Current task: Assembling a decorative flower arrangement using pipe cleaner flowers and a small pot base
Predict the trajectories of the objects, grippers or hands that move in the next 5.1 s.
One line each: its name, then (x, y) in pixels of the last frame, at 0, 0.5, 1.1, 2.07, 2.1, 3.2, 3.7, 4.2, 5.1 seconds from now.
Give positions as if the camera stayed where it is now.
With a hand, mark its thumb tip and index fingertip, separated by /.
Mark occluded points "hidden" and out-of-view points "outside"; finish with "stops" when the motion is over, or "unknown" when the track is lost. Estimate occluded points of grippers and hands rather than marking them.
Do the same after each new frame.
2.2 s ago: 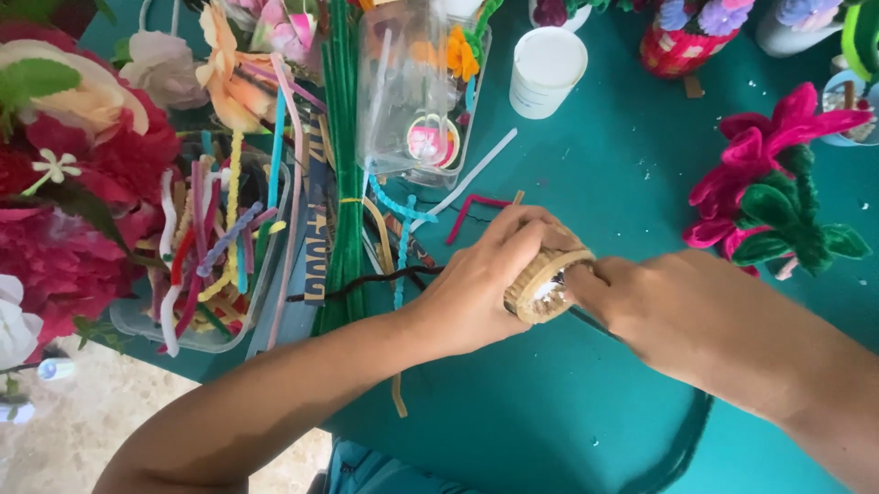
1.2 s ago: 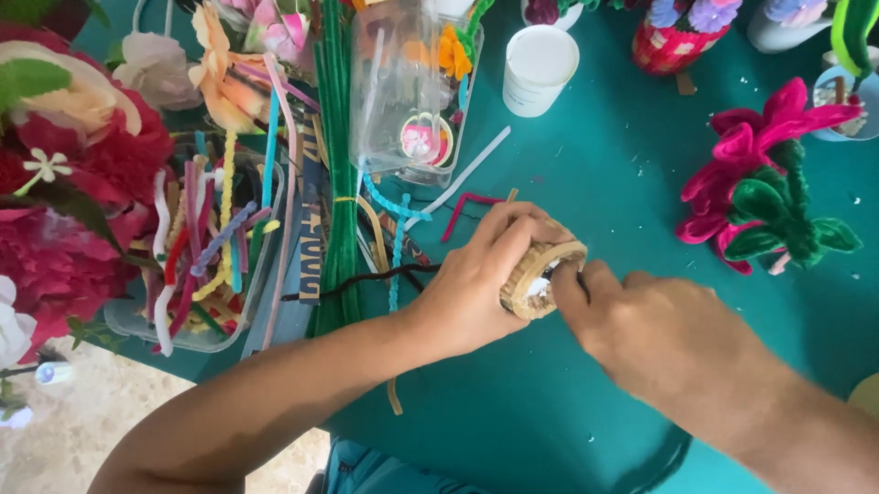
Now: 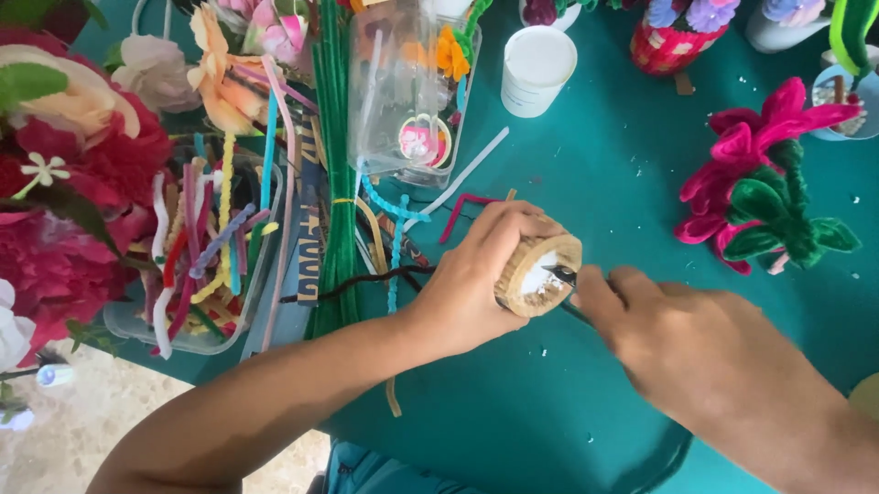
blue-handled cutting pliers: (566, 276) (602, 285) (574, 283) (598, 275) (598, 272) (595, 267) (601, 284) (586, 275) (593, 277)
right hand: (623, 331)/(581, 286) (583, 285)/(576, 272) (643, 351)/(589, 290) (618, 309)/(593, 267) (614, 301)/(591, 262) (603, 310)/(585, 262) (616, 313)/(607, 280) (600, 289)/(586, 269) (608, 311)/(575, 264)

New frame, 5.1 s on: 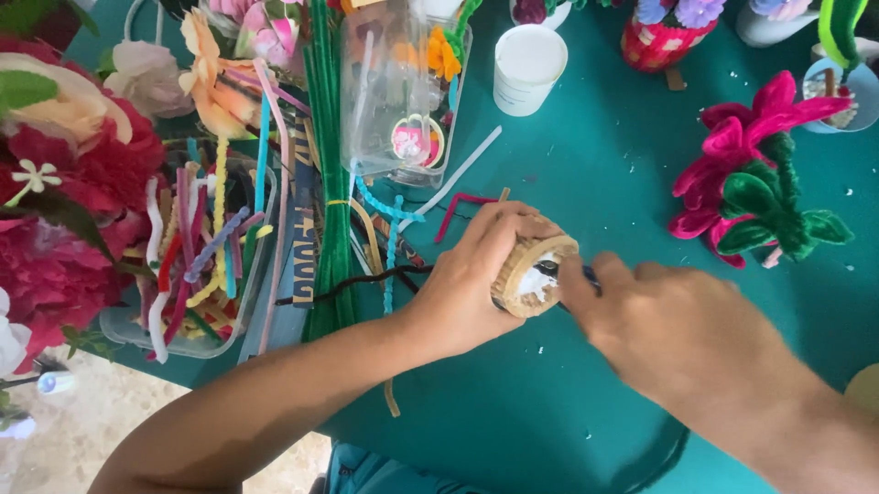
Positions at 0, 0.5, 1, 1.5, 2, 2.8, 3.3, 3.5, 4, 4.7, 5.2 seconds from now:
small woven tan pot: (533, 274) (533, 269) (528, 260) (519, 239) (518, 244) (522, 243) (522, 252) (528, 249) (510, 241) stops
blue-handled cutting pliers: (588, 274) (615, 284) (681, 268) (598, 270) stops
left hand: (551, 306)/(551, 233) (547, 315)/(545, 225) (552, 301)/(521, 215) (542, 281)/(509, 193) (535, 275)/(524, 201) (527, 275)/(527, 194) (528, 283)/(534, 208) (538, 297)/(519, 207) (454, 105)/(478, 40) outside outside
right hand: (605, 308)/(571, 261) (614, 326)/(630, 275) (582, 265)/(597, 246) (623, 237)/(619, 215) (533, 275)/(526, 248) (566, 253)/(575, 233) (527, 263)/(529, 253) (568, 245)/(571, 234) (652, 161)/(644, 152) (572, 32)/(566, 26) outside

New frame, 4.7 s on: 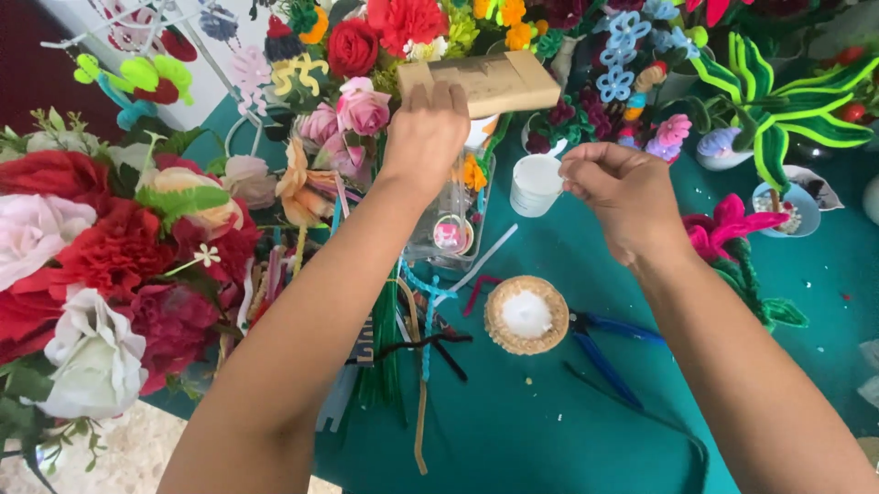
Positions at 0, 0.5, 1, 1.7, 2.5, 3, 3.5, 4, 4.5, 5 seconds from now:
flat brown cardboard box: (481, 85) outside (490, 43) (480, 93) (471, 100) (471, 100) (467, 96) (474, 31) (463, 93) (470, 106)
left hand: (433, 127)/(449, 84) (436, 44)/(440, 3) (429, 99)/(440, 57) (449, 152)/(451, 92) (521, 320)/(536, 276) (540, 324)/(547, 319) (542, 319)/(533, 321) (453, 104)/(462, 114) (402, 124)/(406, 165) (496, 381)/(537, 252)
right hand: (567, 165)/(563, 161) (498, 79)/(488, 88) (545, 117)/(527, 108) (804, 276)/(811, 281) (713, 302)/(720, 292) (726, 270)/(768, 268) (533, 124)/(518, 91) (540, 58)/(549, 63) (509, 117)/(501, 108) (721, 217)/(738, 220)

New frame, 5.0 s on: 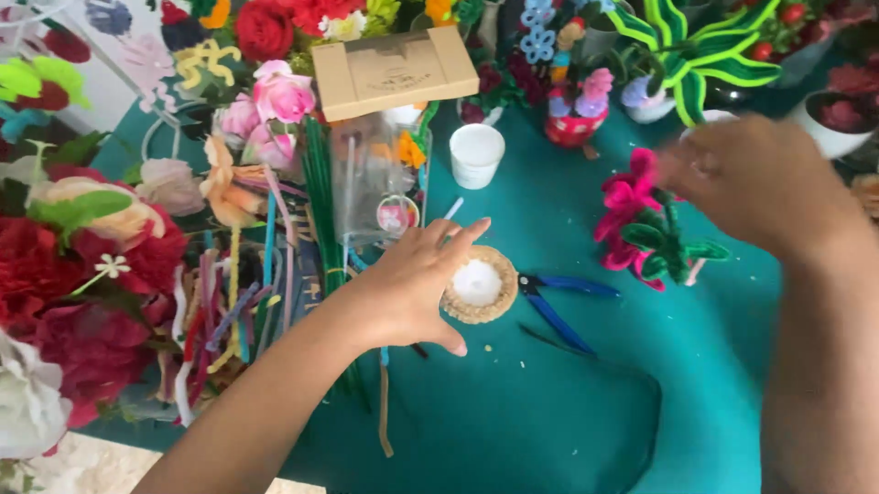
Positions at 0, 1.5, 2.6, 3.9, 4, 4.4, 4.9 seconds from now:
small woven tan pot: (479, 284) (479, 284) (516, 309) (517, 328) (514, 329) (509, 331) hidden
magenta pipe cleaner flower bunch: (648, 224) (586, 206) (542, 207) (558, 251) (561, 258) (554, 263) (562, 271)
left hand: (462, 356)/(488, 223) (534, 282)/(533, 254) (520, 278)/(519, 256) (511, 276)/(507, 276) (506, 273)/(494, 284) (503, 278)/(505, 279) (488, 279)/(495, 271)
right hand: (656, 166)/(672, 168) (558, 274)/(564, 248) (526, 283)/(531, 273) (560, 288)/(562, 282) (558, 295)/(560, 289) (549, 312)/(552, 307) (543, 319)/(547, 316)

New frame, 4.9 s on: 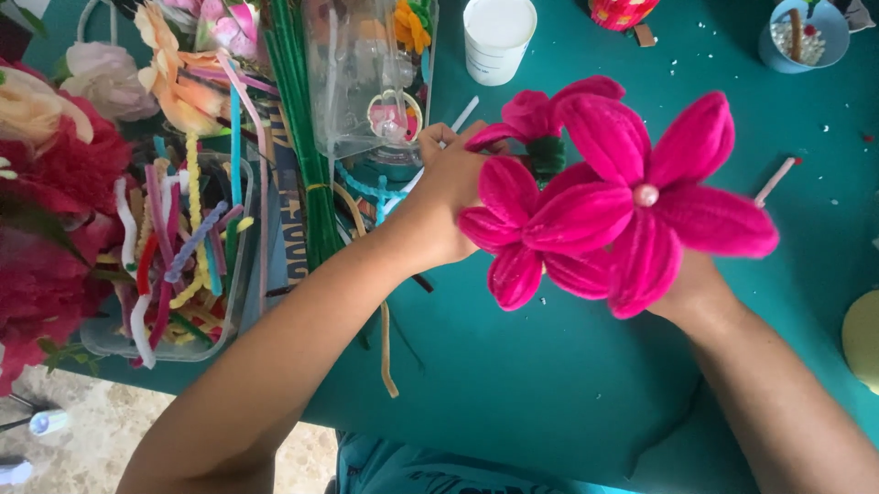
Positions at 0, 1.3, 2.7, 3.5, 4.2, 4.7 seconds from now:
magenta pipe cleaner flower bunch: (593, 196) (597, 191) (563, 207) (558, 195) (569, 201) (584, 188)
left hand: (506, 205)/(515, 195) (536, 222)/(517, 213) (540, 212)/(564, 162) (527, 221)/(547, 208) (522, 260)/(540, 233) (515, 269)/(525, 241)
right hand: (563, 251)/(568, 248) (583, 233)/(598, 234) (569, 230)/(598, 241) (561, 248)/(578, 208) (598, 220)/(599, 238) (597, 221)/(603, 226)

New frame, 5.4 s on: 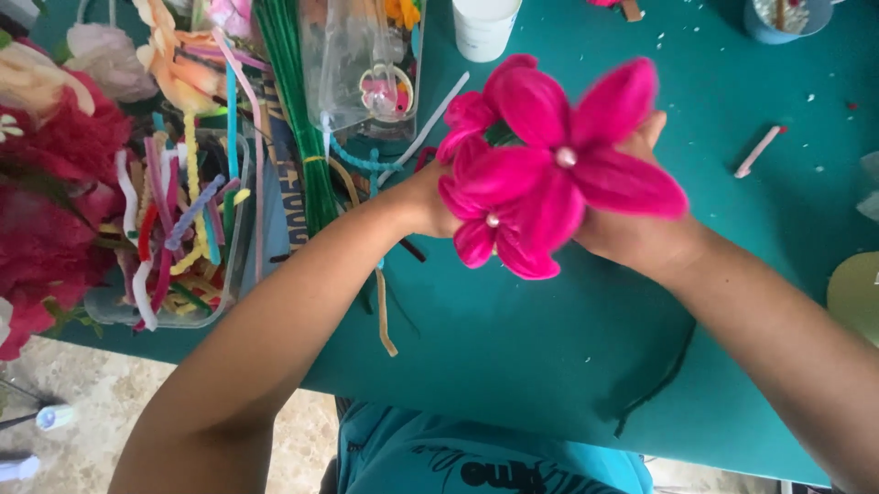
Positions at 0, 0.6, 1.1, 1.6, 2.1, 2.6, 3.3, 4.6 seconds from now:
small woven tan pot: hidden hidden hidden hidden (520, 140) (539, 150) (525, 119) (494, 117)
magenta pipe cleaner flower bunch: (544, 165) (566, 161) (577, 165) (562, 159) (478, 15) (559, 2) outside outside
left hand: (509, 241)/(519, 207) (490, 245)/(506, 210) (502, 232)/(505, 214) (504, 228)/(496, 213) (516, 195)/(515, 135) (525, 175)/(529, 118) (525, 162)/(547, 97) (544, 152)/(505, 59)
right hand: (546, 176)/(549, 162) (553, 170)/(558, 141) (520, 168)/(523, 126) (519, 168)/(518, 109) (611, 136)/(624, 79) (540, 169)/(603, 66) (546, 164)/(658, 24) (534, 144)/(552, 89)

